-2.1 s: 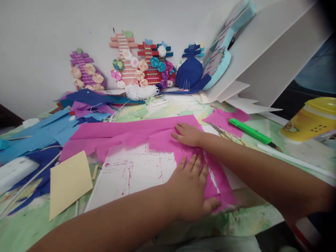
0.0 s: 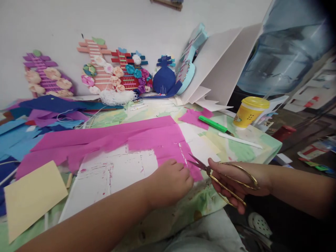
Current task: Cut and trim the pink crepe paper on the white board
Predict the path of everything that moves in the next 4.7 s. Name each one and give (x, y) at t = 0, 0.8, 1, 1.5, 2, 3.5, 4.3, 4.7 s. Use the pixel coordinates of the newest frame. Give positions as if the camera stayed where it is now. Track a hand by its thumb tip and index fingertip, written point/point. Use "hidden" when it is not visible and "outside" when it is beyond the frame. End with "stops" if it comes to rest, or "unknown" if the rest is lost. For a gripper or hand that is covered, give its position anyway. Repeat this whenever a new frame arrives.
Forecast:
gold-handled scissors: (220, 178) (215, 177) (216, 176) (218, 178) (213, 182) (220, 176) (204, 142) (209, 153)
left hand: (186, 180)/(183, 183) (182, 167)/(180, 169) (178, 161)/(174, 166) (177, 156)/(172, 162) (177, 157)/(172, 163) (189, 179)/(184, 184) (177, 153)/(175, 154) (174, 140)/(169, 144)
right hand: (204, 158)/(217, 191) (199, 160)/(210, 189) (199, 160)/(210, 189) (205, 160)/(214, 192) (204, 162)/(207, 194) (210, 159)/(214, 187) (193, 144)/(202, 147) (206, 164)/(213, 156)

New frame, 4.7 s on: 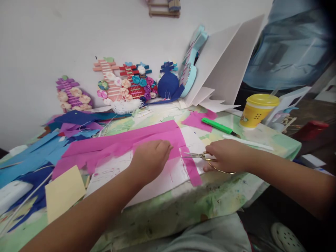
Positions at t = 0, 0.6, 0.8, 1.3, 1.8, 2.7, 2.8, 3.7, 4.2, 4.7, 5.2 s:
gold-handled scissors: (207, 157) (202, 163) (202, 162) (197, 159) (198, 157) (200, 155) (201, 154) (196, 150) (194, 144) stops
left hand: (169, 146)/(166, 150) (170, 151)/(165, 155) (169, 151)/(166, 154) (166, 157)/(164, 160) (172, 169)/(172, 170) (175, 171)/(173, 177) (174, 171)/(172, 176) (179, 176)/(176, 179) (167, 160)/(163, 167) (164, 157)/(159, 165) (165, 158)/(160, 166)
right hand: (204, 169)/(214, 161) (201, 172)/(215, 172) (202, 169)/(213, 169) (204, 166)/(208, 169) unknown

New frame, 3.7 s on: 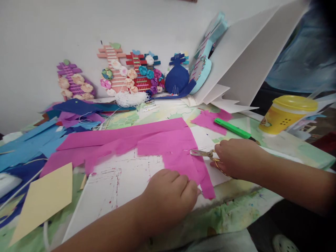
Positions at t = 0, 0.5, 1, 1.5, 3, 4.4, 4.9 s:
gold-handled scissors: (212, 155) (209, 148) (210, 145) (210, 146) (215, 150) (193, 128) (167, 135)
left hand: (197, 190)/(191, 192) (181, 167)/(174, 174) (176, 162)/(169, 171) (177, 164)/(170, 172) (171, 155)/(163, 166) (200, 196)/(189, 162) (206, 204)/(194, 166)
right hand: (214, 161)/(223, 159) (218, 151)/(222, 149) (214, 148)/(222, 145) (216, 149)/(223, 148) (212, 157)/(224, 154) (186, 135)/(197, 136) (163, 144)/(169, 134)

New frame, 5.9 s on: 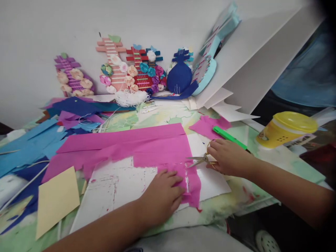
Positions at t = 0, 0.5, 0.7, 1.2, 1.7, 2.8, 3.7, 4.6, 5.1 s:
gold-handled scissors: (206, 159) (202, 159) (207, 157) (202, 158) (200, 160) (198, 158) (193, 163) (194, 165) (187, 158)
left hand: (183, 195)/(186, 192) (180, 187)/(185, 184) (179, 186)/(185, 184) (179, 189)/(184, 185) (179, 192)/(185, 187) (182, 201)/(187, 195) (182, 203)/(185, 201) (178, 204)/(183, 200) (177, 209)/(185, 200)
right hand: (208, 165)/(210, 155) (207, 158)/(207, 153) (210, 156)/(209, 152) (203, 155)/(205, 154) (202, 157)/(205, 159) (199, 157)/(201, 155) (194, 161)/(197, 161) (195, 163)/(196, 160) (187, 157)/(190, 154)

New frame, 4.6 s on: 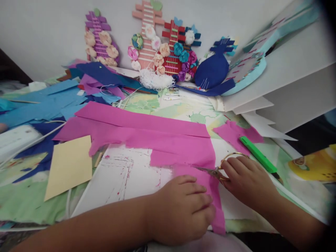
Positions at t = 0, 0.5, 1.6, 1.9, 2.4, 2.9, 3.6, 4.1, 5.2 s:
gold-handled scissors: (218, 173) (213, 163) (202, 166) (231, 154) (219, 162) (261, 224) (241, 219) (243, 220) (244, 204)
small pink crepe paper piece: hidden hidden (198, 184) (210, 192) (186, 174) (202, 210) (196, 206) (196, 206) (193, 209)
left hand: (211, 217)/(214, 212) (209, 223)/(216, 213) (210, 216)/(214, 210) (202, 192)/(209, 190) (188, 158)/(189, 160) (205, 233)/(207, 200) (193, 224)/(197, 197) (192, 220)/(198, 197) (193, 222)/(202, 196)
right hand: (220, 171)/(222, 168) (215, 163)/(217, 159) (205, 163)/(209, 165) (218, 158)/(230, 157) (212, 169)/(222, 169) (254, 206)/(255, 244) (230, 204)/(247, 245) (231, 203)/(249, 243) (233, 204)/(239, 221)

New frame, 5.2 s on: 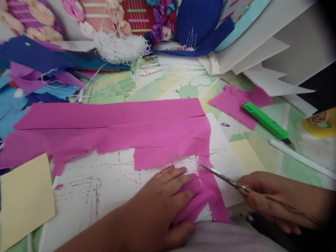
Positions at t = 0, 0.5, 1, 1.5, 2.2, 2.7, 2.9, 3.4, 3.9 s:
gold-handled scissors: (255, 195) (243, 136) (245, 159) (247, 192) (245, 76) (173, 132) (181, 137) (195, 119) (195, 111)
large pink crepe paper sheet: (129, 130) (129, 130) (129, 130) (129, 130) (129, 130) (129, 130) (129, 130) (149, 130) (150, 127)
small pink crepe paper piece: (194, 203) (191, 195) (201, 192) (198, 198) (239, 108) (234, 96) stops
left hand: (194, 230)/(202, 193) (192, 223)/(197, 187) (189, 205)/(193, 204) (190, 220)/(190, 207) (186, 187)/(185, 192) (190, 212)/(179, 218) (163, 205)/(151, 204) (115, 126)/(114, 124) (113, 123)/(118, 124)
right hand: (243, 201)/(248, 210) (249, 121)/(238, 150) unknown

